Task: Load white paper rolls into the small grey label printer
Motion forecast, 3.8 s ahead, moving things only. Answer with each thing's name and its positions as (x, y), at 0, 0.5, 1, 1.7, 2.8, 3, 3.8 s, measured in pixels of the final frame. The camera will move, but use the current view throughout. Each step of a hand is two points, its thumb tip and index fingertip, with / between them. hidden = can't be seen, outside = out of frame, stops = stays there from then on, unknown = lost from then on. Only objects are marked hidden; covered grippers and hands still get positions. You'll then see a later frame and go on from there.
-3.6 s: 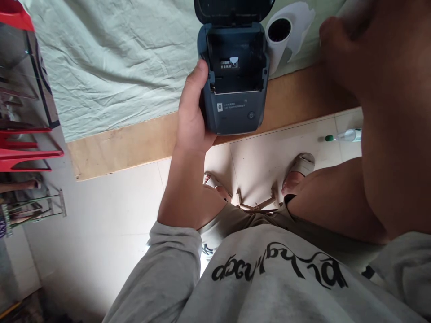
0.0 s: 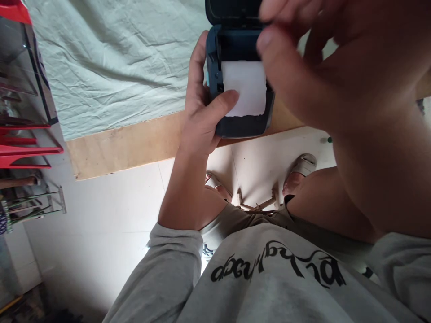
white paper roll with narrow core: (244, 86) (246, 90) (246, 108) (244, 110) stops
left hand: (235, 89)/(226, 33) (231, 101)/(220, 26) (235, 97)/(236, 40) (229, 76)/(222, 48) (226, 78)/(218, 41) (227, 80)/(219, 42) (210, 70)/(222, 48)

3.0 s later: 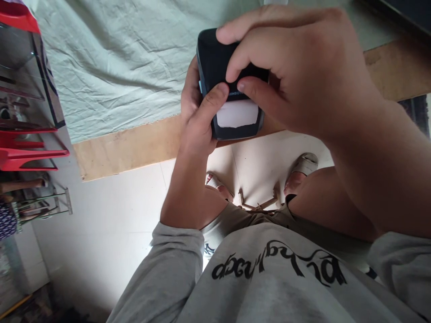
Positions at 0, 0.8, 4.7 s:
left hand: (223, 84)/(215, 49) (207, 75)/(218, 55) (214, 77)/(223, 58)
right hand: (263, 78)/(235, 72) (262, 81)/(232, 75) (292, 69)/(277, 6)

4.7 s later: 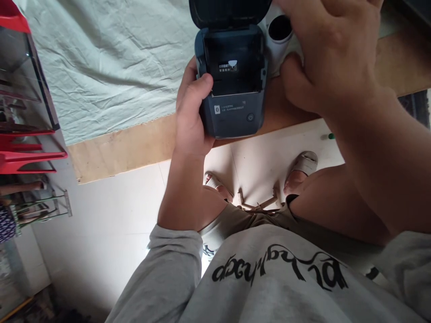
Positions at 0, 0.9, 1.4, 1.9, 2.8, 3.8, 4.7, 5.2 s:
white paper roll with wide core: (279, 38) hidden hidden hidden (243, 54) (240, 73) (227, 86) (237, 89)
left hand: (206, 73)/(215, 52) (207, 76)/(216, 54) (207, 76)/(216, 54) (208, 74)/(216, 56) (209, 75)/(216, 52) (209, 78)/(217, 54) (206, 67)/(221, 51) (232, 90)/(219, 43)

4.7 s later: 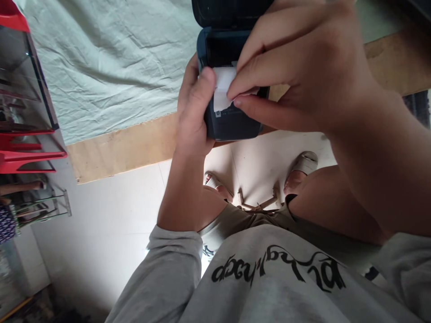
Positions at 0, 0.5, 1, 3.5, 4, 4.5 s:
white paper roll with wide core: (228, 85) (237, 88) (241, 104) hidden hidden (285, 24)
left hand: (206, 66)/(222, 50) (232, 89)/(219, 42) (237, 100)/(220, 43) (212, 70)/(239, 66) (208, 68)/(225, 63) (206, 67)/(223, 58)

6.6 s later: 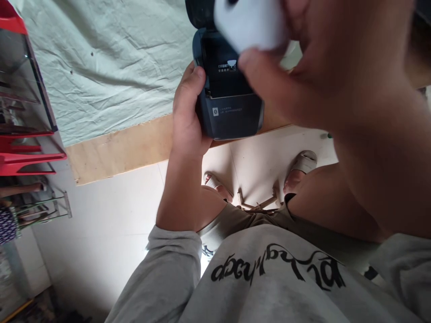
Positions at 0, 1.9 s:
white paper roll with narrow core: (251, 23) (237, 110)
left hand: (201, 65)/(220, 61) (226, 98)/(202, 37)
right hand: (288, 29)/(267, 10) (283, 25)/(241, 7)

